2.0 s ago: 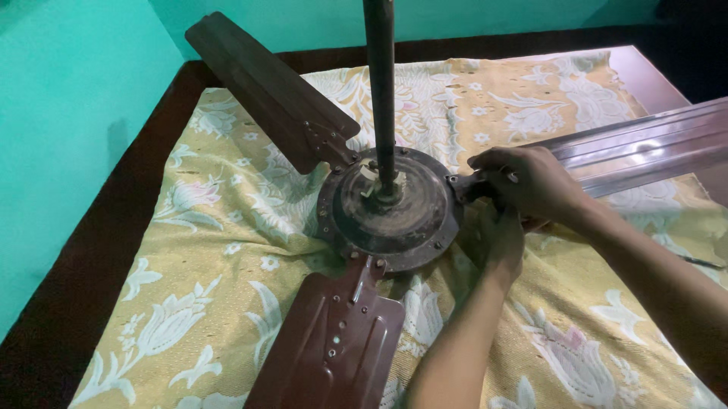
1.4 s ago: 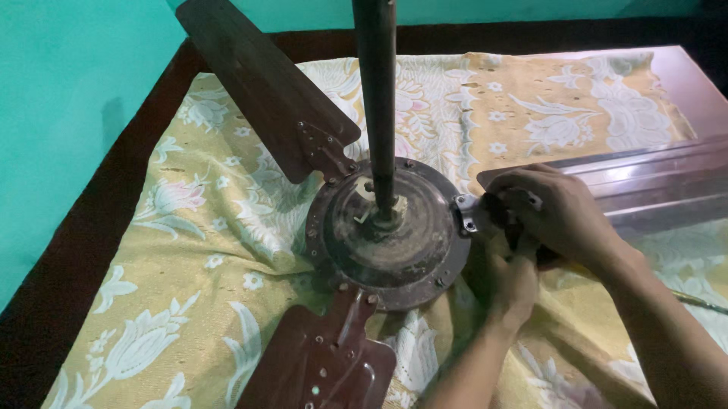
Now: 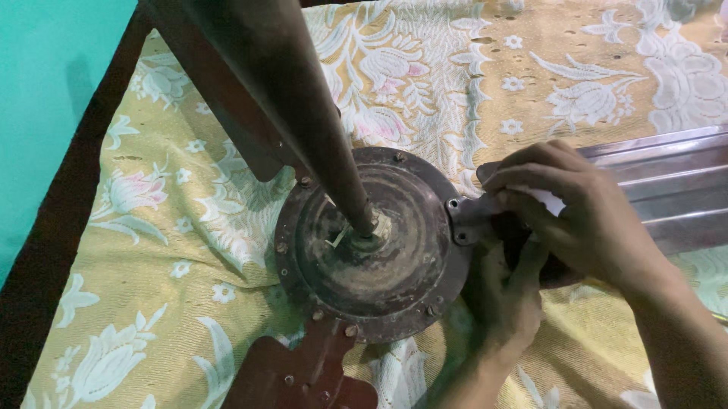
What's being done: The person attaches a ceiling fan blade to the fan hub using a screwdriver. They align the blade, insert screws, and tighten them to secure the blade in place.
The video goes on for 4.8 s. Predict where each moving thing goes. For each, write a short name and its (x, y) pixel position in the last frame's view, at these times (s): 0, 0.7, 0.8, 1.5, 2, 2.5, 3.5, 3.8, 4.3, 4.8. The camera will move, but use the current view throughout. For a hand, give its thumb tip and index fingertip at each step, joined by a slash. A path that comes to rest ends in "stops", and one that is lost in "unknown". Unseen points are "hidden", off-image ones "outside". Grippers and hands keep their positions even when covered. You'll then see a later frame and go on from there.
glossy brown fan blade: (671, 191) (674, 187) (677, 188) (683, 188) (686, 191) (691, 205) (715, 197) (716, 191) outside outside
yellow screwdriver: (722, 312) (722, 312) (722, 312) hidden hidden hidden hidden hidden hidden outside
small metal screw: hidden (460, 228) (459, 230) (460, 234) hidden hidden hidden hidden (453, 242) (453, 242)
left hand: (540, 237)/(540, 224) (531, 243)/(529, 237) (527, 238)/(519, 232) (535, 243)/(520, 255) (532, 243)/(521, 237) (529, 242)/(528, 237) (533, 239)/(524, 234) (527, 239)/(520, 226) (531, 240)/(529, 219) (528, 234)/(539, 225)
right hand: (502, 206)/(492, 188) (481, 247)/(462, 228) (486, 248)/(461, 229) (481, 243)/(458, 234) (461, 247)/(446, 234) (443, 247)/(451, 238) (454, 241)/(459, 233) (444, 250)/(439, 229) (595, 316)/(586, 281) outside

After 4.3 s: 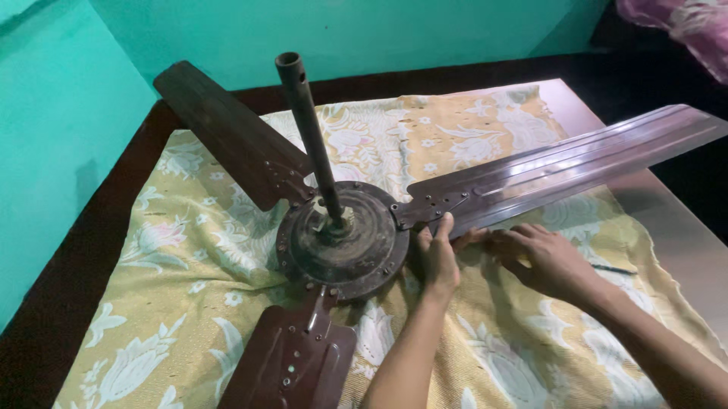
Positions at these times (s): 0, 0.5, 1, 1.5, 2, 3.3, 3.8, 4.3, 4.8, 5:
glossy brown fan blade: (569, 168) (547, 184) (588, 163) (575, 169) (570, 168) (579, 165) (573, 166) (574, 170) (576, 164) (578, 165)
yellow screwdriver: hidden (566, 217) (455, 160) (441, 159) (426, 163) (415, 162) (388, 167) (388, 175) (391, 171) (404, 161)
right hand: (496, 260)/(487, 241) (599, 205)/(590, 165) (479, 140)/(491, 100) (462, 128)/(474, 92) (424, 153)/(421, 109) (393, 125)/(395, 98) (366, 137)/(357, 98) (372, 165)/(360, 115) (366, 145)/(357, 111) (380, 131)/(399, 91)

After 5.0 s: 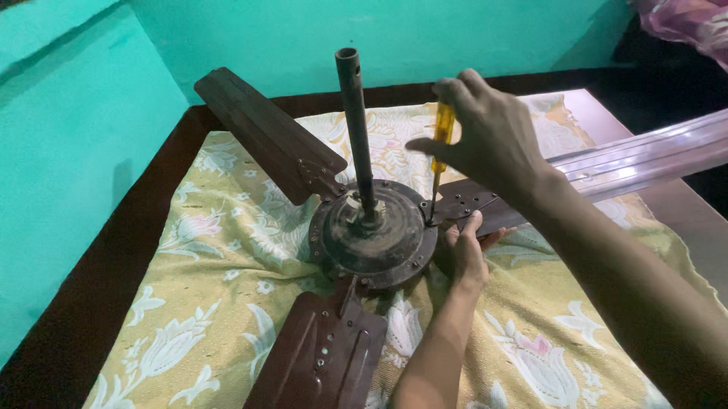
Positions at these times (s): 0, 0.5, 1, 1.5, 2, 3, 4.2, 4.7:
yellow screwdriver: (439, 157) (435, 153) (426, 158) (434, 155) (426, 162) (427, 166) (486, 162) (468, 159)
left hand: (476, 211)/(480, 208) (475, 211)/(480, 207) (474, 211)/(476, 207) (475, 211)/(478, 209) (473, 211)/(479, 208) (477, 212)/(482, 209) (439, 218)/(432, 214) (449, 210)/(436, 190)
right hand: (422, 125)/(441, 90) (427, 122)/(431, 83) (420, 120)/(411, 95) (425, 128)/(418, 99) (425, 141)/(411, 88) (429, 137)/(407, 117) (510, 142)/(518, 89) (490, 139)/(486, 97)

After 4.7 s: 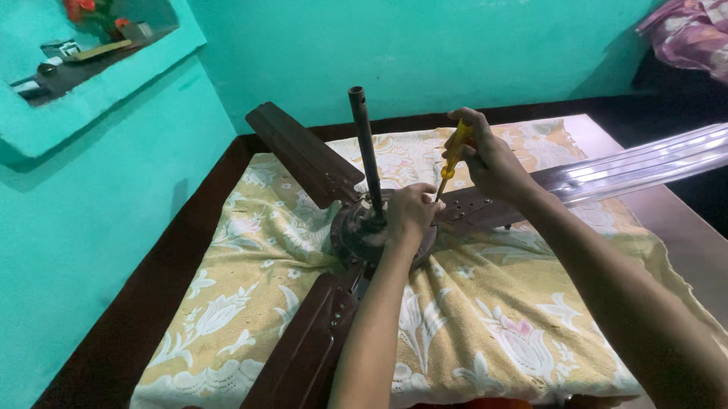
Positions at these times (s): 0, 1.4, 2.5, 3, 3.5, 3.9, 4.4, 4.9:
yellow screwdriver: (450, 161) (441, 164) (440, 163) (417, 167) (414, 169) (421, 167) (456, 140) (461, 190)
left hand: (441, 204)/(432, 189) (440, 197)/(431, 196) (438, 197)/(430, 197) (438, 188)/(421, 182) (397, 183)/(364, 170) (393, 194)/(377, 186) (426, 201)/(371, 176) (427, 220)/(425, 216)
right hand: (461, 144)/(455, 115) (445, 146)/(435, 118) (443, 146)/(433, 118) (416, 154)/(404, 127) (410, 155)/(398, 129) (422, 149)/(409, 123) (477, 114)/(485, 80) (528, 220)/(517, 206)

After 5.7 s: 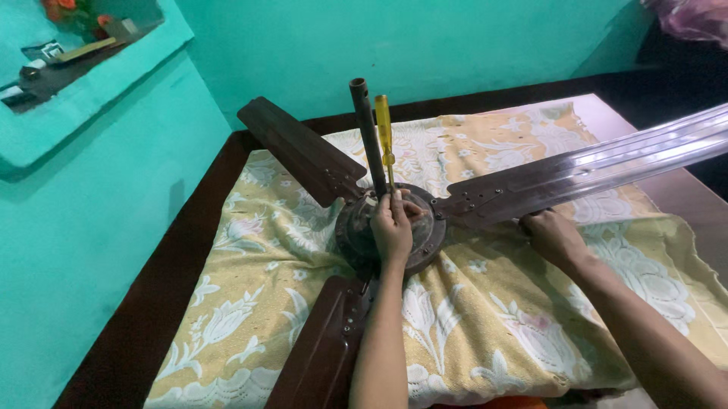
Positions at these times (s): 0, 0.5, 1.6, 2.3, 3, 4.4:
small metal screw: (518, 220) (441, 203) hidden hidden hidden hidden
right hand: (529, 231)/(524, 230) (450, 211)/(443, 199) (425, 199)/(438, 196) (429, 197)/(434, 197) (428, 196)/(438, 197) (437, 209)/(449, 202)

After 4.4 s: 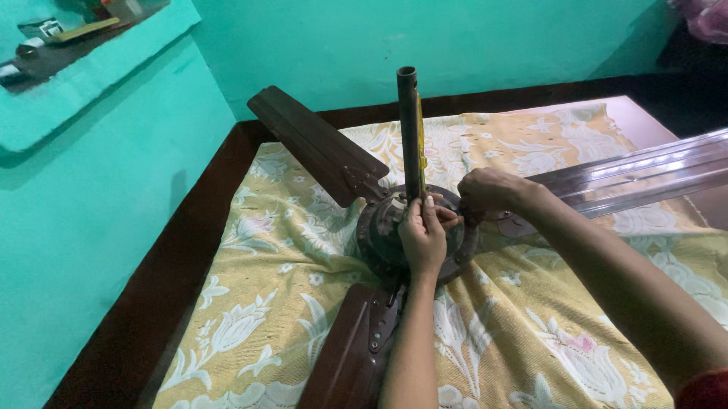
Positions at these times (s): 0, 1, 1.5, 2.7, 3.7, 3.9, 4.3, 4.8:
yellow screwdriver: (421, 155) (421, 155) (424, 156) (483, 139) (484, 139) (485, 138) (484, 140) (470, 139)
left hand: (431, 198)/(442, 199) (430, 198)/(443, 198) (433, 198)/(445, 200) (483, 179)/(468, 166) (485, 171)/(478, 162) (484, 171)/(478, 163) (483, 171)/(477, 165) (477, 171)/(472, 166)
right hand: (470, 213)/(483, 206) (467, 211)/(468, 200) (457, 194)/(487, 210) (483, 139)/(482, 123) (483, 134)/(498, 115) (483, 133)/(500, 115) (482, 136)/(500, 119) (487, 122)/(503, 56)

